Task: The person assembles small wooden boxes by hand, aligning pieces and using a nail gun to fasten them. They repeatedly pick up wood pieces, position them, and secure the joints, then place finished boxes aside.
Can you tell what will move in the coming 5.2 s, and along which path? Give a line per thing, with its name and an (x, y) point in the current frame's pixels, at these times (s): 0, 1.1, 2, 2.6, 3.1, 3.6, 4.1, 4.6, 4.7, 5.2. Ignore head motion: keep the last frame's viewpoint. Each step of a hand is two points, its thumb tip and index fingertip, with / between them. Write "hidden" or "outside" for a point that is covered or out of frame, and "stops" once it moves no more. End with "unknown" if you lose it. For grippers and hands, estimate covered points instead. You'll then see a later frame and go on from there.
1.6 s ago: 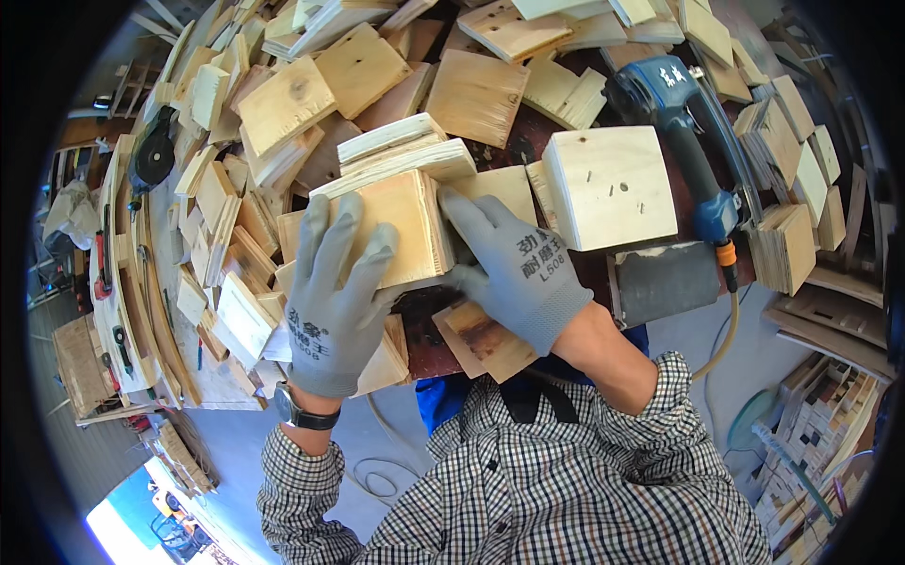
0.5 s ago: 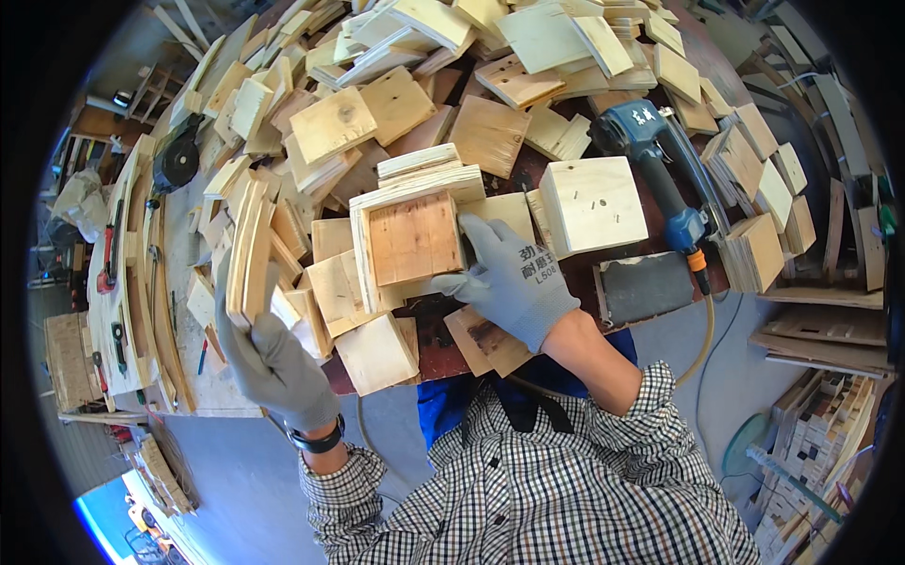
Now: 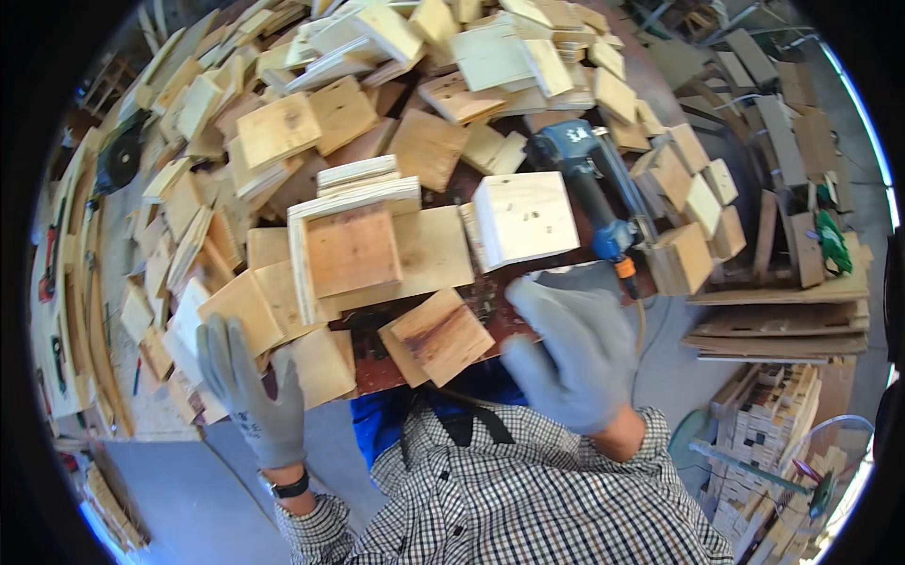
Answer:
blue pneumatic nail gun: (590, 188) (604, 172) (487, 202) (405, 215) (381, 211) (383, 210) (375, 225) (348, 250) (342, 248) (357, 248)
left hand: (275, 356)/(232, 319) (355, 295)/(348, 244) (361, 290)/(348, 246) (364, 292)/(349, 254) (371, 291)/(312, 238) stops
right hand: (506, 342)/(526, 290) (588, 176)/(601, 161) (509, 267)/(531, 278) (442, 265)/(456, 249) (420, 261)/(469, 271) (421, 261)/(476, 271) (409, 281)/(447, 278) (374, 325)/(404, 297) (365, 325)/(403, 299) (369, 309)/(398, 287)

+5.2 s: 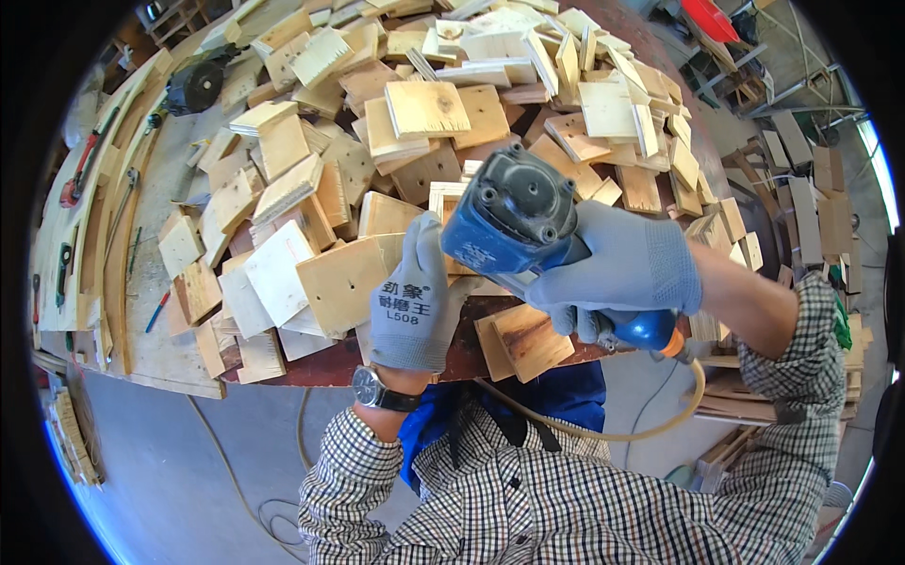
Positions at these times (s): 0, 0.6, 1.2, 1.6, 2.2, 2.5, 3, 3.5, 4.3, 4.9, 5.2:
blue pneumatic nail gun: (544, 240) (699, 279) (691, 284) (682, 275) (678, 265) (656, 252) (634, 221) (607, 212) (610, 200) (555, 236) (552, 241)
pale plywood square with small hole: (344, 285) (349, 284) (470, 239) (480, 240) (469, 238) (469, 236) (475, 240) stops
left hand: (471, 283)/(434, 228) (353, 327)/(339, 254) (458, 286)/(467, 217) (471, 291)/(480, 220) (447, 284)/(462, 235) (444, 284)/(464, 236) (457, 287)/(467, 240) (464, 292)/(479, 238) (464, 289)/(435, 198) stops
right hand: (534, 294)/(534, 285) (688, 332)/(684, 321) (681, 338)/(671, 316) (674, 327)/(656, 291) (668, 318)/(654, 301) (649, 313)/(633, 266) (633, 277)/(617, 261) (596, 255)/(610, 272) (598, 241)/(607, 260) (543, 299)/(549, 293) (543, 303)/(549, 300)

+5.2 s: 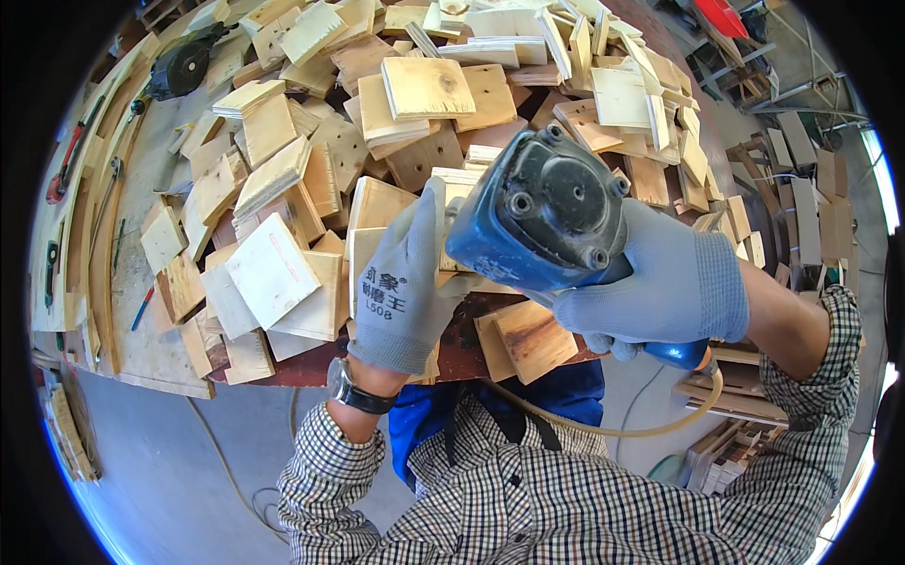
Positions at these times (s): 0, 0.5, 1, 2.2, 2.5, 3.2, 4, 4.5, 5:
blue pneumatic nail gun: (566, 237) (561, 239) (777, 327) (660, 218) (667, 235) stops
gray sandpaper block: hidden hidden (647, 324) (647, 324) (647, 324) (647, 324) (624, 345) (593, 355) (590, 377)
stacked plywood block: (473, 237) (472, 234) (472, 232) (470, 239) (475, 238) (283, 345) (437, 410) (496, 362) (487, 366)
pale plywood square with small hole: (481, 231) (479, 227) (477, 224) (469, 222) (460, 211) hidden hidden hidden hidden
left hand: (464, 280)/(435, 190) (461, 285)/(437, 193) (467, 284)/(476, 197) (466, 289)/(491, 190) (466, 295)/(466, 180) (277, 343)/(275, 263) (391, 373)/(473, 329) (544, 431)/(494, 313) (529, 404)/(501, 320)
right hand: (557, 311)/(560, 302) (544, 325)/(547, 294) (741, 385)/(750, 336) (643, 233)/(672, 208) (618, 339)/(646, 290) (457, 359)/(495, 292) (615, 374)/(637, 305) (558, 406)/(585, 309) (558, 403)/(581, 291)

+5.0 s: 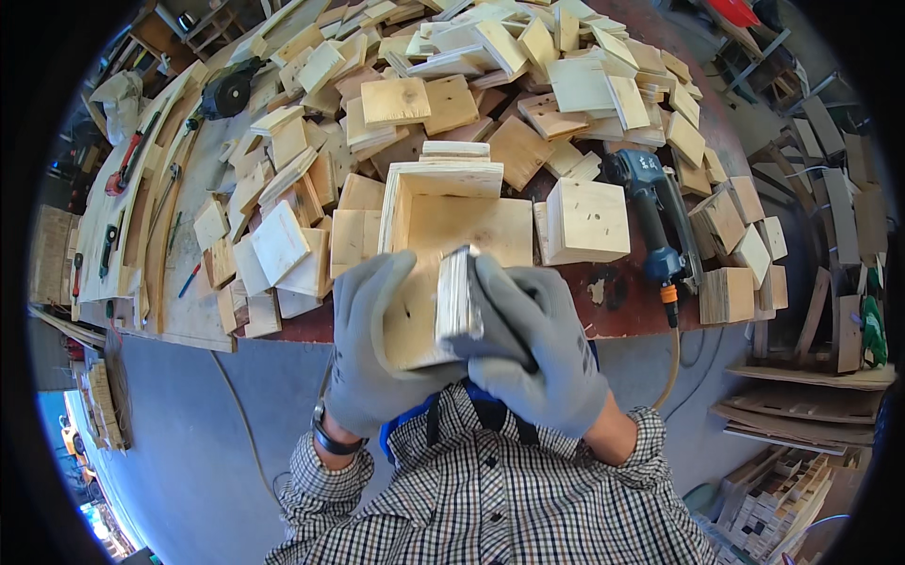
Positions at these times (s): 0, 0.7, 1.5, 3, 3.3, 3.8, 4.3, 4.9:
gray sandpaper block: (478, 308) (495, 252) (484, 262) (507, 238) (436, 339) (466, 279) (580, 249) (523, 300)
stacked plywood block: (421, 314) (414, 328) (420, 348) (389, 347) (364, 286) (398, 362) (403, 343) (375, 354)
left hand: (470, 362)/(414, 261) (444, 372)/(363, 249) (450, 390)/(375, 267) (405, 403)/(310, 255) (386, 384)/(305, 255) (420, 393)/(345, 270) (417, 420)/(346, 263) (320, 331)/(360, 287)
right hand: (472, 346)/(494, 240) (447, 321)/(472, 223) (453, 316)/(466, 222) (449, 291)/(480, 189) (401, 415)/(398, 293) (420, 352)/(424, 237) (576, 277)/(560, 212) (586, 364)/(503, 248)

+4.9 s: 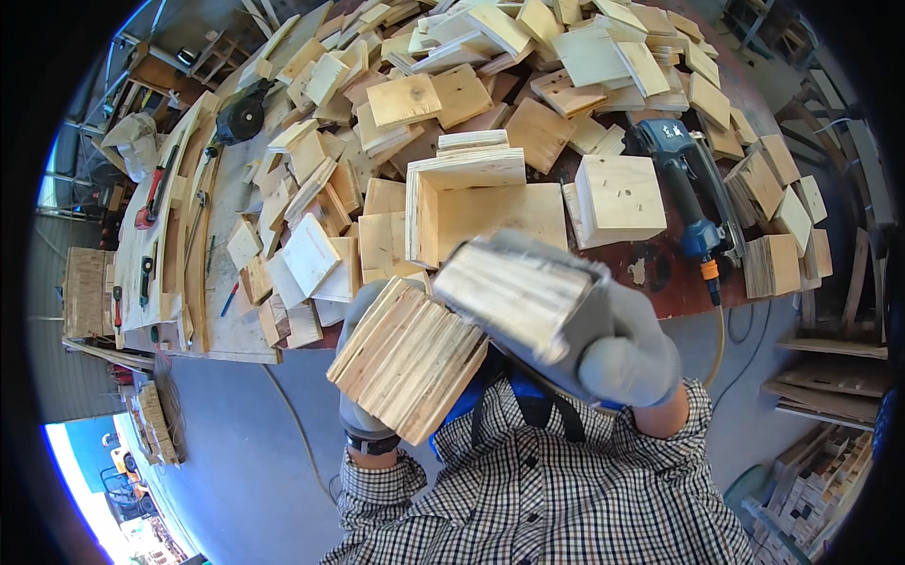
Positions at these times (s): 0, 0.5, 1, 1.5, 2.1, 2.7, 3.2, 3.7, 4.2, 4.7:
gray sandpaper block: (526, 304) (554, 304) (472, 310) (469, 250) (459, 243) (453, 257) (440, 354) (548, 234) (469, 256) (446, 288)
stacked plywood block: (407, 360) (394, 360) (405, 343) (421, 337) (445, 350) (437, 341) (407, 313) (424, 303) (446, 332) (434, 342)
left hand: (349, 343)/(388, 295) (364, 352)/(409, 299) (432, 344)/(392, 303) (350, 330)/(403, 290) (374, 337)/(411, 301) (364, 332)/(407, 294) (365, 307)/(413, 275) (353, 307)/(411, 271) (406, 346)/(435, 298) (370, 319)/(417, 286)
right hand: (604, 366)/(515, 245) (583, 375)/(535, 261) (479, 339)/(459, 265) (479, 334)/(463, 227) (461, 295)/(462, 207) (462, 326)/(466, 214) (450, 427)/(431, 318) (535, 279)/(548, 176) (476, 327)/(472, 213) (452, 346)/(447, 233)

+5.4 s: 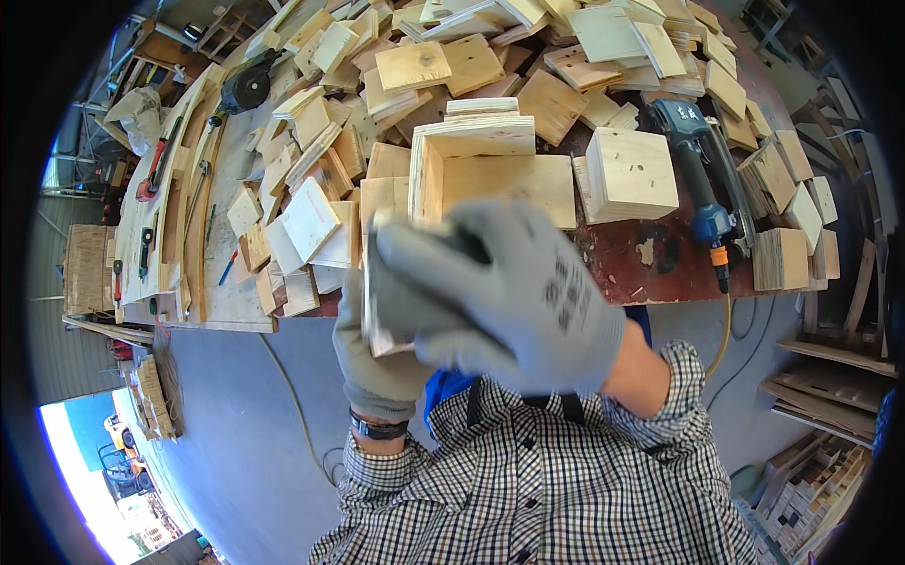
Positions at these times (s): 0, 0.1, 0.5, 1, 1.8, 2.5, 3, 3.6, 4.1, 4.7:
gray sandpaper block: (410, 290) (413, 306) (449, 194) (576, 221) (461, 231) (545, 310) (454, 166) (467, 140) (462, 187) (469, 165)
stacked plywood block: (417, 290) (412, 273) (440, 288) (406, 259) (452, 332) (372, 275) (442, 351) (473, 331) (432, 266) (430, 258)
left hand: (334, 294)/(397, 253) (340, 289)/(396, 250) (351, 271)/(418, 236) (342, 262)/(408, 226) (375, 303)/(417, 275) (314, 276)/(360, 245) (352, 298)/(422, 275) (380, 286)/(437, 255) (356, 278)/(431, 235) (350, 273)/(428, 229)
right hand: (426, 351)/(395, 243) (430, 380)/(397, 268) (465, 260)/(448, 144) (574, 275)/(584, 171) (457, 301)/(469, 191) (558, 401)/(554, 266) (451, 208)/(460, 119) (464, 183)/(479, 102) (453, 264)/(478, 146) (472, 238)/(493, 118)

